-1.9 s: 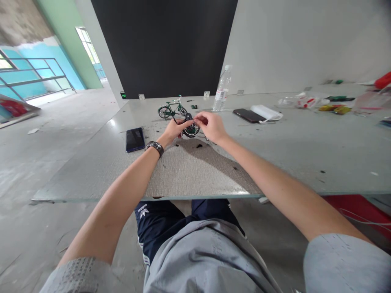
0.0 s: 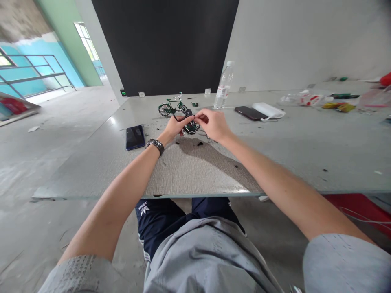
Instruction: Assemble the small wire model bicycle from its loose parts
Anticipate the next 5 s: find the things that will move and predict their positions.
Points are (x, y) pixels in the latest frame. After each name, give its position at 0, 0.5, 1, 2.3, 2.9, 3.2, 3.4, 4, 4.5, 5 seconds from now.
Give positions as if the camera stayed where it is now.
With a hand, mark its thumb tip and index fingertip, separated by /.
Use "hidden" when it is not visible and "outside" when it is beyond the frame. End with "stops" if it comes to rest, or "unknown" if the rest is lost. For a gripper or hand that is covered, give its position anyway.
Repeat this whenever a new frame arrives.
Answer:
left hand: (195, 115)/(189, 126) (195, 117)/(192, 125) (192, 115)/(182, 126) (189, 113)/(187, 120) (191, 114)/(188, 120) (193, 116)/(188, 123) (194, 117)/(189, 124) (198, 122)/(193, 128) stops
right hand: (191, 118)/(194, 121) (191, 123)/(196, 125) (179, 137)/(182, 138) (205, 133)/(205, 130) (206, 132)/(206, 132) (206, 133)/(206, 134) (206, 130)/(204, 132) (205, 132)/(204, 133) stops

